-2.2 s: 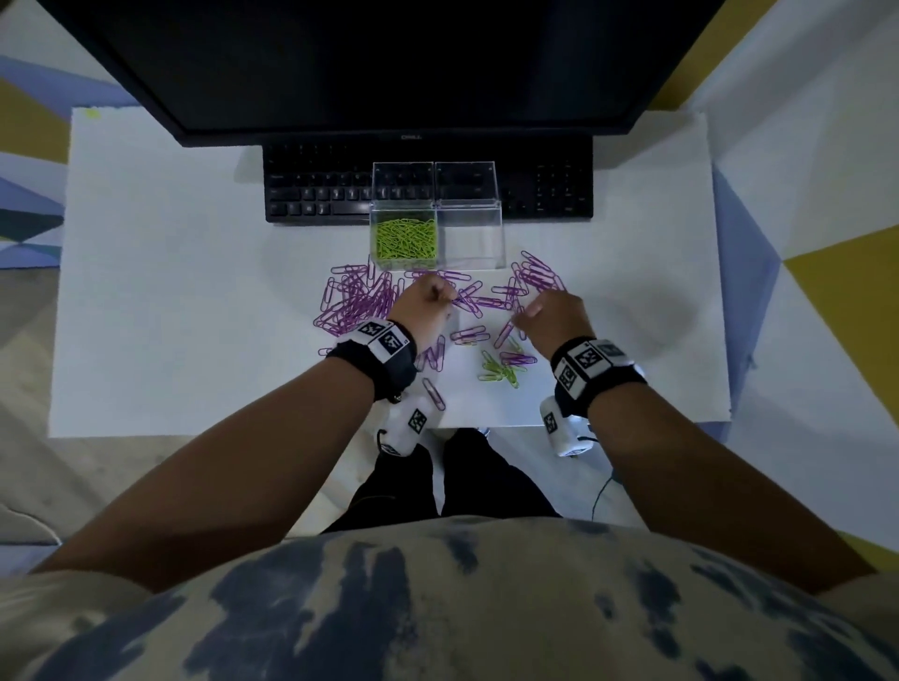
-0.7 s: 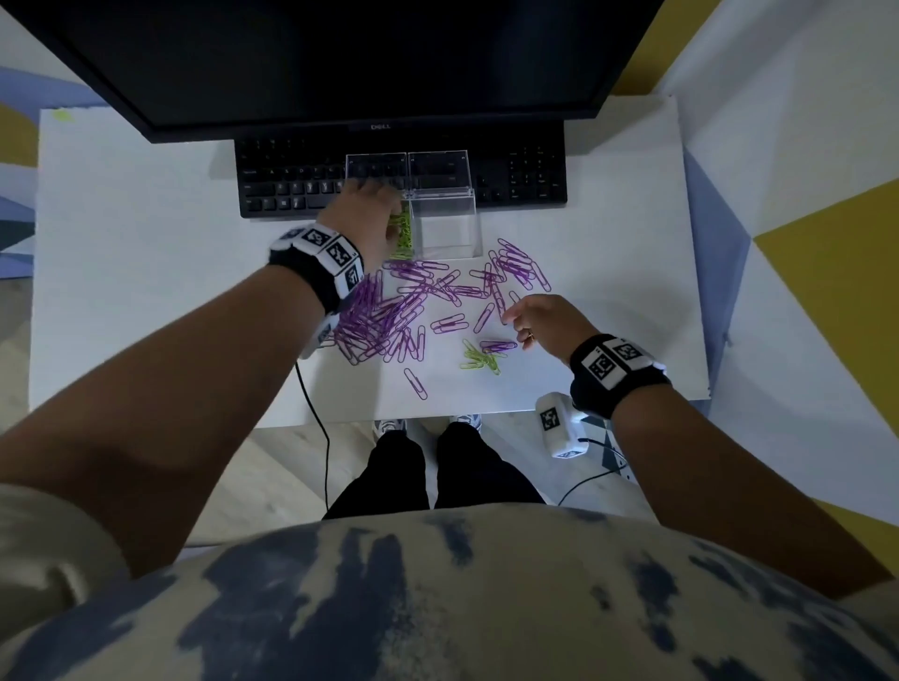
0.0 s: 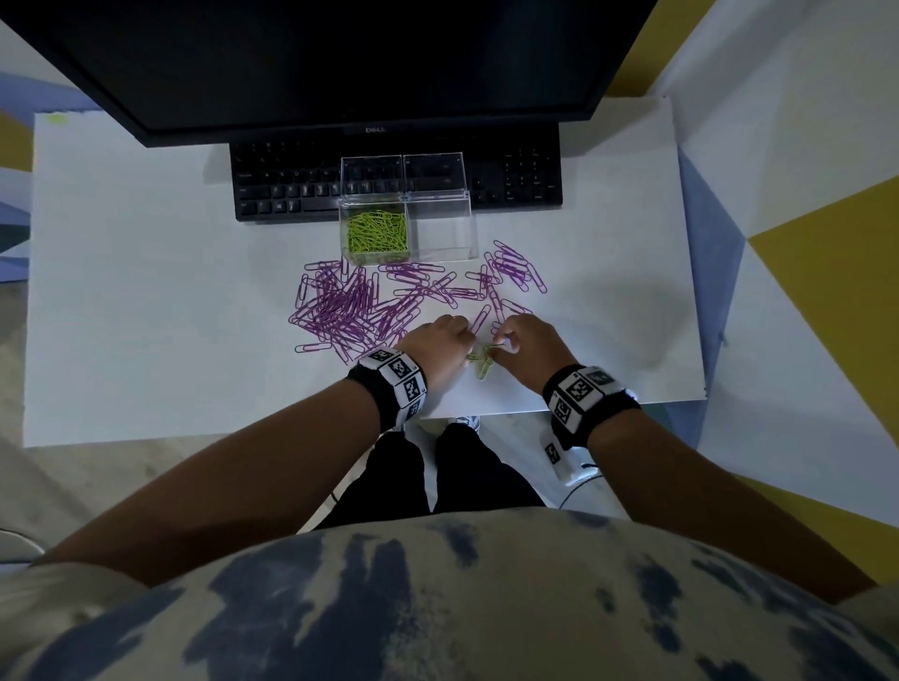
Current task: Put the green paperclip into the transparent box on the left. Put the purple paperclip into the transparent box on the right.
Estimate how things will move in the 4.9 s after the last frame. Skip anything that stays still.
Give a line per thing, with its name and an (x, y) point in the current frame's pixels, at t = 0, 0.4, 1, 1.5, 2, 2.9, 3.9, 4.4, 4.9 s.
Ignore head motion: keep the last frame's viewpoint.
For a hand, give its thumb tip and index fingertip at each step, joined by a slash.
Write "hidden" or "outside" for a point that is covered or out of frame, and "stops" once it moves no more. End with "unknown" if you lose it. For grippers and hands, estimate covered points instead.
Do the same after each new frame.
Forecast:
bunch of green paperclips: (480, 359) (479, 352) (440, 323) hidden hidden hidden hidden hidden hidden
green paperclip: hidden hidden (463, 377) (464, 380) (465, 377) (467, 371) (395, 210) hidden hidden
left hand: (466, 359)/(469, 342) (459, 354)/(454, 346) (426, 316)/(437, 319) (411, 293)/(420, 317) (418, 317)/(427, 333) (436, 332)/(431, 316) (352, 269)/(351, 281) (380, 199)/(365, 196) (426, 266)/(424, 257)
right hand: (492, 348)/(500, 341) (489, 343)/(496, 349) (508, 334)/(491, 330) (459, 369)/(476, 368) (467, 367)/(474, 364) (469, 374)/(476, 368) (386, 211)/(389, 222) (426, 206)/(416, 201) (495, 282)/(525, 240)

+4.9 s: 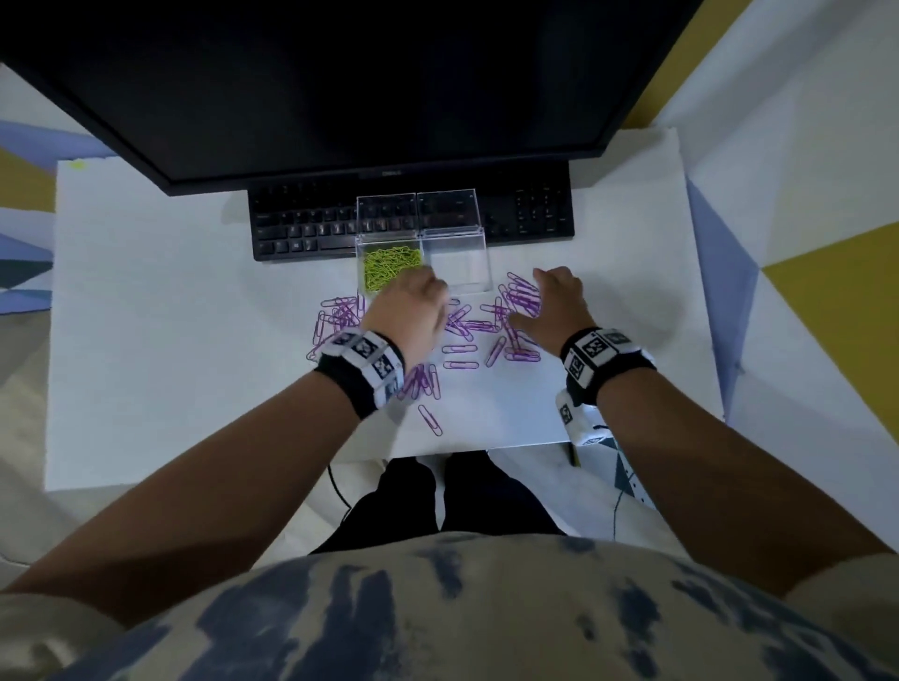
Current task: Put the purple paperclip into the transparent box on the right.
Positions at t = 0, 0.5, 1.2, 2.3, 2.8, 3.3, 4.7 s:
small bunch of purple paperclips: (523, 355) (523, 355) (523, 355) (519, 366) (513, 362) (505, 309) hidden
bunch of purple paperclips: (521, 293) (493, 319) (445, 257) (454, 267) (454, 267) (454, 267) hidden
left hand: (444, 303)/(441, 293) (464, 344)/(467, 312) (436, 338)/(443, 321) (498, 333)/(496, 307) (477, 343)/(480, 329) (471, 354)/(464, 329) (376, 339)/(378, 330)
right hand: (510, 314)/(539, 272) (503, 326)/(501, 321) (464, 252)/(470, 258) (512, 378)/(527, 351) (518, 364)/(516, 361) (510, 320)/(514, 318) (418, 361)/(406, 345)

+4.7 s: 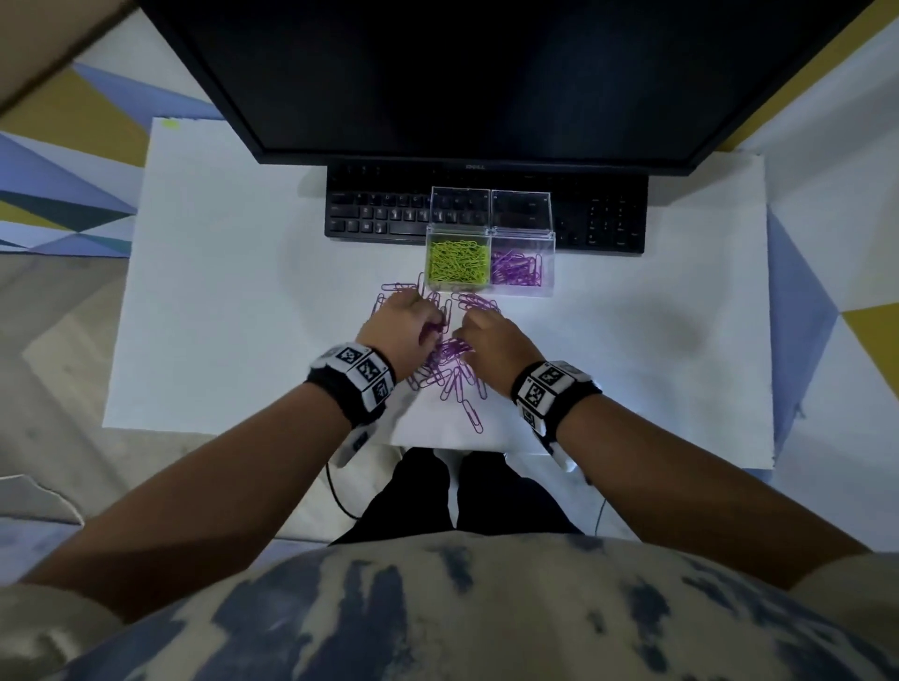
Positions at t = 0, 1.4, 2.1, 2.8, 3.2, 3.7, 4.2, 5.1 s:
bunch of purple paperclips: hidden (480, 361) (480, 361) (495, 364) (531, 263) hidden hidden hidden
bunch of purple paperclips: hidden hidden hidden (480, 307) (480, 307) (467, 302) (484, 330) (522, 260)
left hand: (434, 329)/(436, 319) (458, 295)/(453, 294) (512, 311)/(514, 305) (471, 362)/(478, 348) (471, 354)/(476, 339) (442, 324)/(453, 304) (508, 247)/(528, 233) (480, 367)/(482, 349)
right hand: (469, 356)/(459, 338) (521, 283)/(523, 283) (487, 380)/(498, 346) (510, 366)/(509, 363) (529, 264)/(530, 269) (497, 336)/(479, 305) (511, 342)/(503, 339) (520, 265)/(522, 257)

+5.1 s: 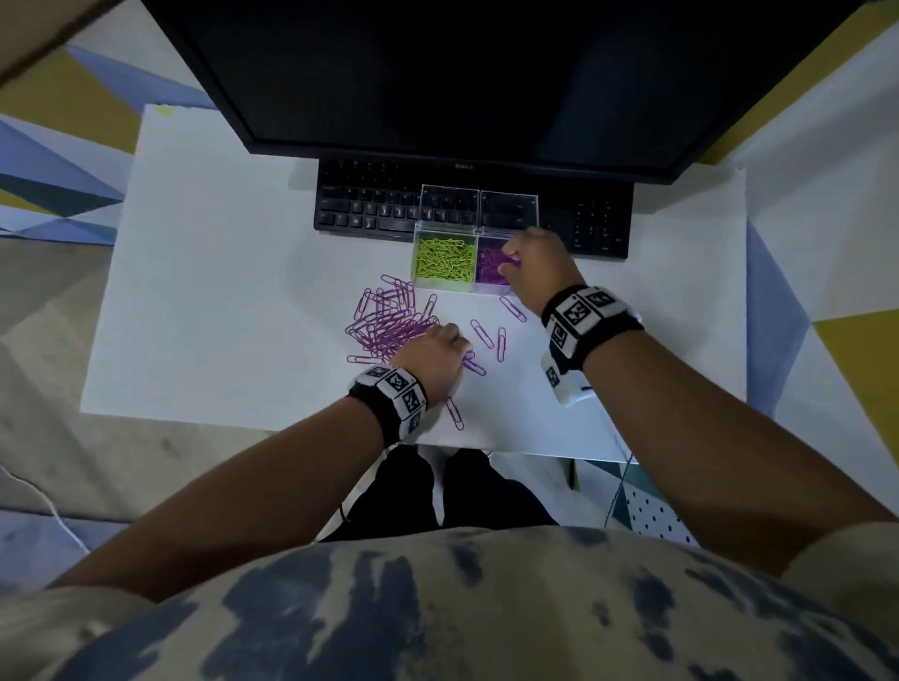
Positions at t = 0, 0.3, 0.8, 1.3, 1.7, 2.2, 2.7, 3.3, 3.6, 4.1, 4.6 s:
left hand: (463, 364)/(466, 347) (476, 365)/(471, 361) (451, 370)/(457, 356) (451, 372)/(445, 377) (449, 326)/(449, 320) (372, 303)/(383, 307) (412, 332)/(401, 315) (396, 314)/(400, 318) (380, 290)/(385, 297) (466, 230)/(462, 247) (489, 264)/(519, 250)
right hand: (505, 265)/(508, 258) (504, 322)/(520, 318) (476, 339)/(480, 333) (517, 346)/(519, 353) (494, 361)/(499, 351) (500, 322)/(505, 330) (470, 338)/(472, 326) (492, 256)/(489, 241) (430, 344)/(407, 316) (465, 360)/(457, 353) (505, 326)/(506, 327)

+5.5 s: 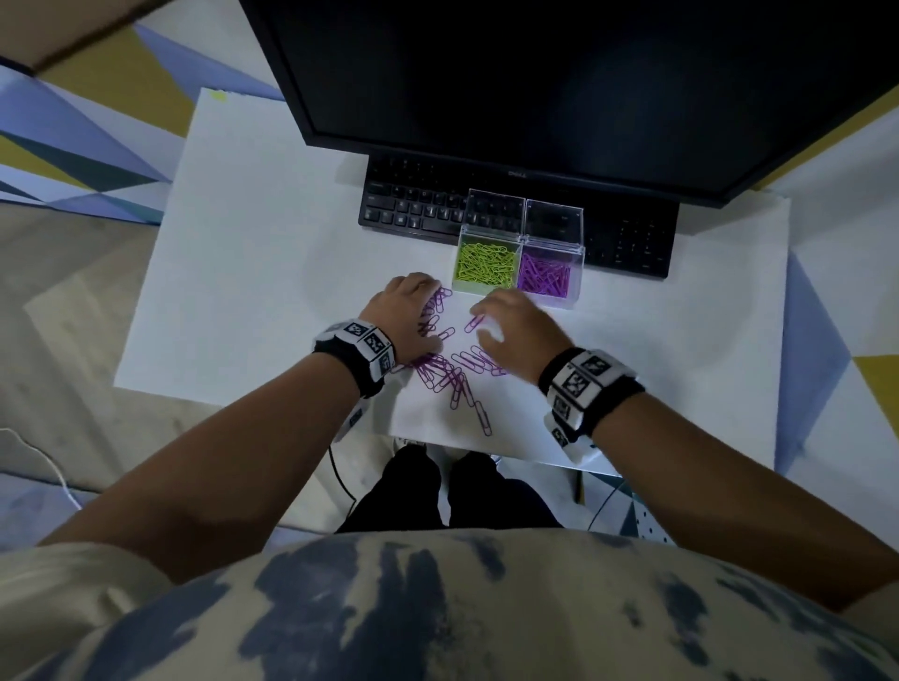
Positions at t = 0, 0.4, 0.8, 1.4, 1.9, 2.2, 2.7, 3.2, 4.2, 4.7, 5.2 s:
bunch of purple paperclips: (431, 312) (437, 330) (446, 332) (455, 324) (539, 269) hidden hidden hidden hidden hidden hidden
bunch of purple paperclips: (478, 362) (472, 352) (483, 352) (540, 270) hidden hidden hidden hidden hidden hidden hidden
bunch of purple paperclips: hidden hidden hidden hidden hidden hidden (432, 348) (442, 348) (452, 337) (542, 270) hidden
bunch of purple paperclips: hidden hidden hidden hidden hidden (509, 373) (483, 365) (454, 368) (540, 263) hidden hidden
left hand: (440, 341)/(437, 281) (431, 332)/(438, 313) (435, 329)/(438, 319) (444, 321)/(451, 313) (533, 262)/(534, 264) (547, 270)/(554, 267) (445, 384)/(424, 323) (432, 364)/(432, 337) (443, 327)/(447, 320) (542, 260)/(539, 258) (525, 299)/(520, 297)
right hand: (483, 327)/(478, 306) (485, 364)/(479, 341) (499, 356)/(492, 356) (549, 276)/(543, 267) (510, 381)/(517, 359) (514, 377)/(515, 373) (482, 371)/(491, 364) (453, 377)/(457, 368) (532, 272)/(540, 257) (486, 392)/(467, 380) (520, 377)/(511, 369)

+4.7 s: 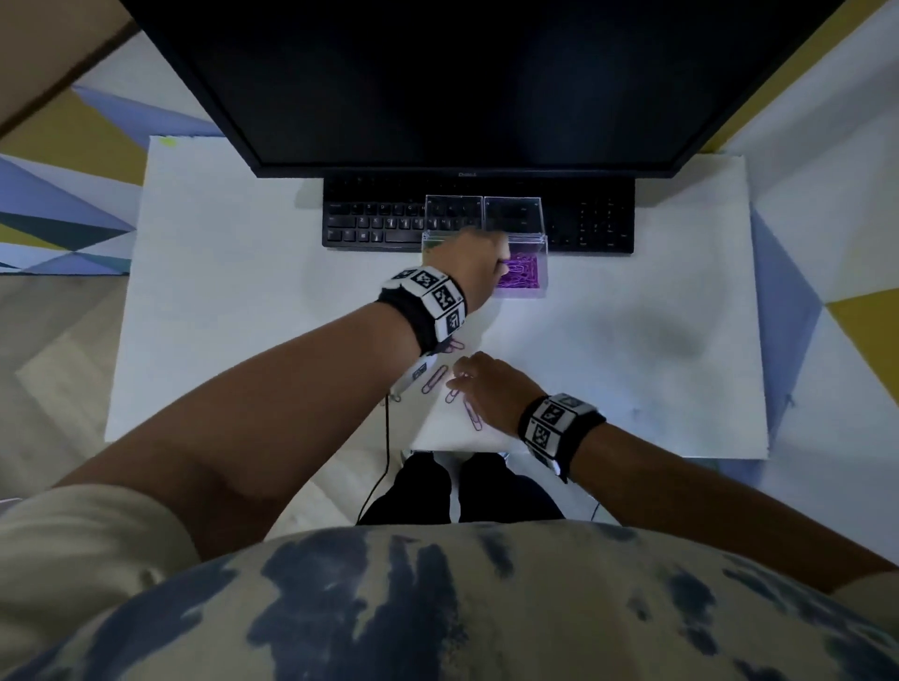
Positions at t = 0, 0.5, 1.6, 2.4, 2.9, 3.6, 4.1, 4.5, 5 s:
bunch of purple paperclips: hidden hidden (433, 344) (442, 346) (521, 256) hidden hidden hidden hidden
bunch of purple paperclips: hidden hidden (386, 367) (420, 356) (421, 348) (443, 319) hidden hidden hidden
pair of purple paperclips: hidden hidden hidden hidden (471, 341) (468, 336) (476, 356) (524, 274) hidden
left hand: (503, 255)/(500, 253) (493, 295)/(488, 294) (432, 390)/(437, 369) (394, 369)/(403, 340) (416, 357)/(406, 335) (437, 323)/(434, 313) (516, 252)/(514, 245) (480, 273)/(485, 257) (401, 370)/(370, 328)
right hand: (471, 392)/(451, 383) (502, 372)/(493, 365) (463, 339)/(449, 312) (469, 375)/(466, 367) (528, 262)/(514, 267) (479, 342)/(480, 336) (495, 378)/(492, 365) (531, 283)/(523, 274) (434, 302)/(421, 289)

